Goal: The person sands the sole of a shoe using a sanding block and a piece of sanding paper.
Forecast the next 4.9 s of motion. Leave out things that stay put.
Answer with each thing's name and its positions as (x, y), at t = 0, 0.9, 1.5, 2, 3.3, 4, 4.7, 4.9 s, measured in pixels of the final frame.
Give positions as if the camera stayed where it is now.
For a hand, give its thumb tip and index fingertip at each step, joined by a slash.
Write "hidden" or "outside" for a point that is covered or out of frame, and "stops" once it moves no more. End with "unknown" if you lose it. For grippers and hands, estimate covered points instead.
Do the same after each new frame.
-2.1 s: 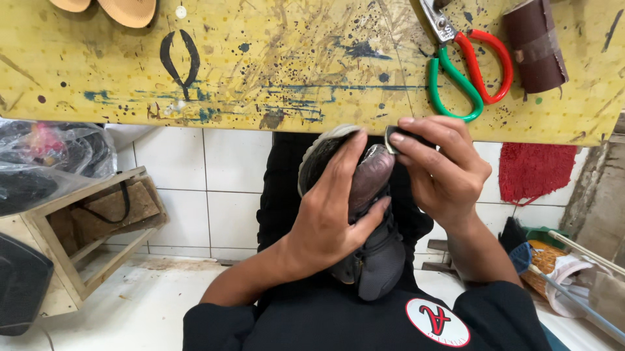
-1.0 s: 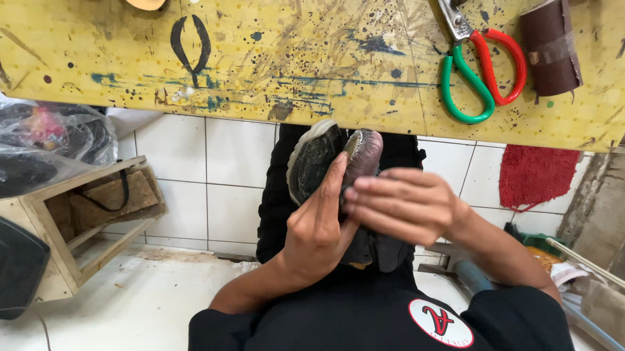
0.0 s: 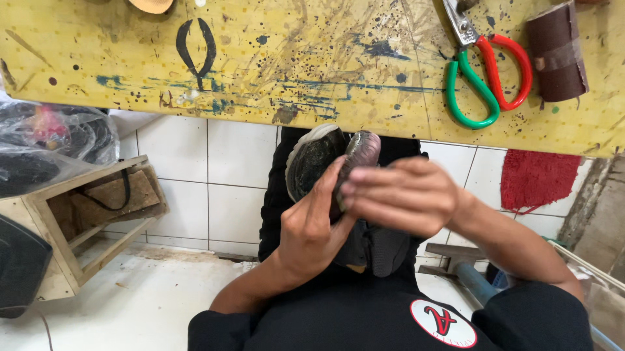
dark grey and maroon shoe with loose sole: (348, 197) (345, 196) (341, 195) (340, 196) (342, 205) stops
small folded grey sandpaper piece: (342, 197) (336, 204) (331, 204) (329, 205) (337, 170) (312, 206) (383, 129) (367, 153)
left hand: (358, 193)/(343, 162) (352, 192)/(334, 162) (344, 189)/(329, 162) (346, 192)/(326, 163) (343, 189)/(322, 159) (333, 190)/(318, 162) (349, 206)/(314, 189) (337, 222)/(275, 161)
right hand: (358, 209)/(347, 208) (348, 211)/(346, 216) (348, 207)/(341, 214) (341, 208)/(335, 214) (355, 180)/(341, 182) (323, 212)/(318, 218) (399, 129)/(397, 130) (374, 150)/(372, 149)

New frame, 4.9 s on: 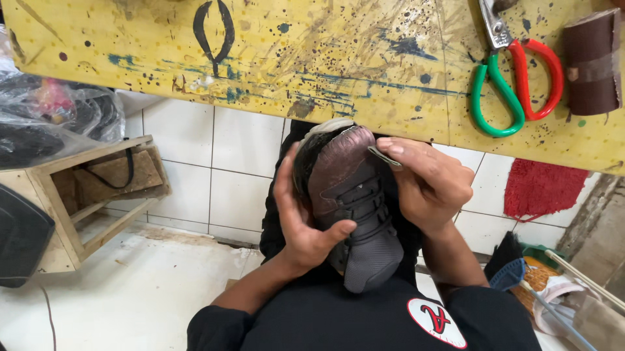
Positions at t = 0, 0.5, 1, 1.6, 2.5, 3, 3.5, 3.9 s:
dark grey and maroon shoe with loose sole: (352, 203) (352, 225) (333, 214) (333, 211) (338, 207) (336, 206) (340, 203) (346, 207)
small folded grey sandpaper piece: (385, 157) (413, 179) (361, 244) (340, 235) (360, 186) (377, 199) (370, 199) (393, 173)
left hand: (348, 225)/(288, 157) (321, 247)/(336, 143) (324, 248)/(322, 138) (319, 231)/(331, 136) (303, 218)/(329, 134) (310, 220)/(330, 135) (335, 228)/(331, 134) (340, 229)/(332, 136)
right hand: (392, 154)/(390, 153) (401, 173)/(413, 169) (362, 245)/(355, 242) (344, 239)/(333, 237) (365, 189)/(358, 186) (383, 207)/(377, 209) (346, 222)/(374, 196) (383, 193)/(395, 171)

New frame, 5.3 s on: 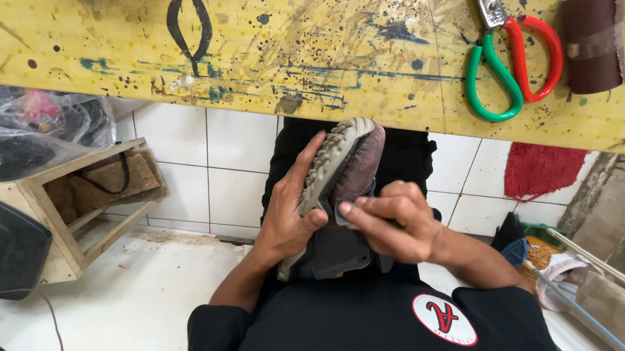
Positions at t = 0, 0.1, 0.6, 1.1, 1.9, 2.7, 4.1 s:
dark grey and maroon shoe with loose sole: (334, 203) (336, 205) (336, 205) (330, 208) (321, 212) (335, 209) (330, 203)
small folded grey sandpaper piece: (347, 213) (372, 173) (358, 169) (362, 156) (326, 181) (360, 156) (357, 141)
left hand: (325, 225)/(322, 134) (322, 225)/(322, 135) (306, 211)/(322, 132) (284, 189)/(322, 132) (320, 210)/(325, 145) (325, 220)/(337, 135) (318, 200)/(326, 123)
right hand: (353, 217)/(346, 211) (380, 174)/(371, 163) (370, 168)/(361, 161) (370, 169)/(365, 151) (338, 206)/(325, 198) (367, 178)/(354, 184) (369, 158)/(352, 164)

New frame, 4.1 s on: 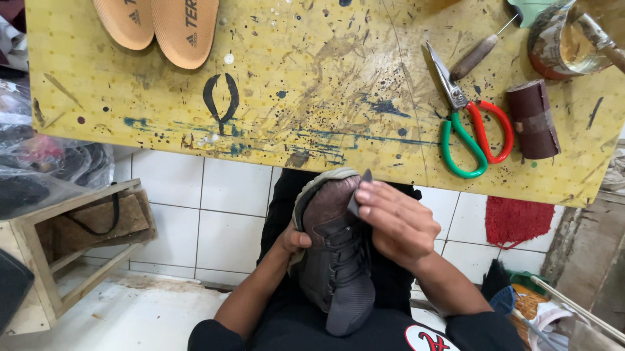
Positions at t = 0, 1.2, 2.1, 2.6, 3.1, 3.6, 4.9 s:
dark grey and maroon shoe with loose sole: (332, 250) (321, 241) (335, 252) (328, 265) (323, 261) (327, 259) (331, 270)
small folded grey sandpaper piece: (358, 197) (369, 192) (372, 214) (373, 223) (378, 216) (370, 203) (404, 223)
left hand: (321, 246)/(330, 179) (303, 220)/(315, 180) (340, 209)/(328, 177) (342, 210)/(345, 178) (334, 183)/(362, 186) (356, 209)/(362, 185) (354, 204)/(355, 198)
right hand: (369, 212)/(354, 216) (378, 198)/(368, 191) (381, 217)/(372, 206) (383, 222)/(370, 215) (382, 222)/(379, 214) (376, 206)/(371, 203) (415, 206)/(399, 216)

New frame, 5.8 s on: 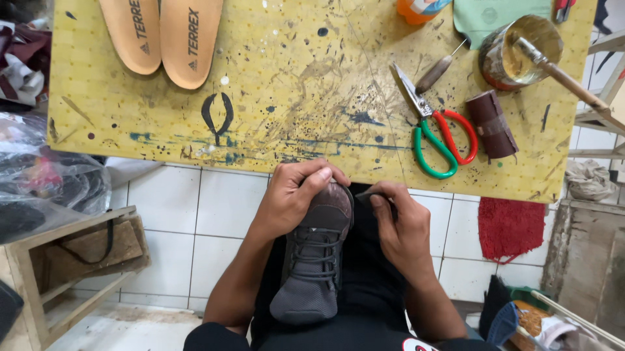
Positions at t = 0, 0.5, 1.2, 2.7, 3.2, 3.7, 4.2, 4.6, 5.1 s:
dark grey and maroon shoe with loose sole: (314, 248) (303, 248) (315, 248) (322, 222) (327, 231) (323, 234) (317, 240) (316, 239) (312, 241)
small folded grey sandpaper piece: (365, 197) (337, 199) (359, 202) (349, 213) (334, 270) (336, 248) (331, 233) (326, 257) (331, 255)
left hand: (330, 168)/(349, 180) (306, 163)/(321, 171) (326, 223)/(320, 202) (346, 239)/(322, 223) (333, 233)/(324, 228) (332, 238)/(324, 236) (329, 251)/(317, 244) (323, 253)/(315, 247) (324, 259)/(312, 248)
right hand: (376, 193)/(371, 190) (341, 203)/(337, 198) (364, 206)/(357, 195) (355, 220)/(349, 210) (345, 277)/(331, 273) (347, 255)/(331, 249) (339, 235)/(325, 231) (340, 265)/(324, 256) (341, 262)/(329, 254)

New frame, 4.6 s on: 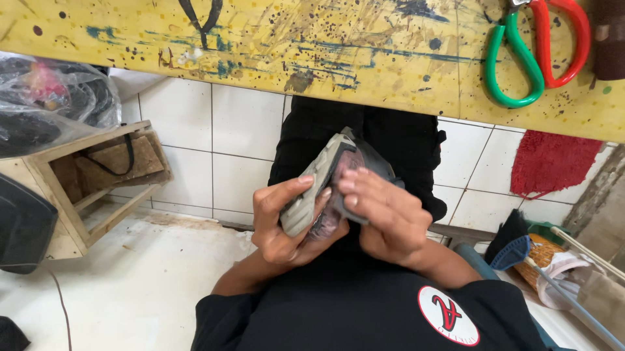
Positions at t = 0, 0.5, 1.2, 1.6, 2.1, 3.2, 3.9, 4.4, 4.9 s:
dark grey and maroon shoe with loose sole: (332, 185) (327, 186) (332, 190) (313, 185) (325, 190) (318, 187) (317, 181) (305, 176) (307, 177)
small folded grey sandpaper piece: (344, 205) (349, 201) (336, 239) (358, 161) (330, 228) (343, 170) (339, 181) (365, 147) (350, 138)
left hand: (339, 203)/(331, 195) (341, 207)/(327, 195) (330, 196)/(324, 198) (317, 201)/(301, 178) (324, 205)/(315, 196) (328, 204)/(313, 185) (321, 201)/(316, 190) (299, 193)/(285, 166) (301, 198)/(289, 172)
right hand: (360, 216)/(341, 204) (361, 209)/(347, 199) (348, 249)/(333, 243) (369, 158)/(359, 156) (329, 246)/(329, 250) (350, 180)/(345, 182) (344, 187)/(343, 189) (376, 148)/(371, 147) (356, 142)/(322, 133)

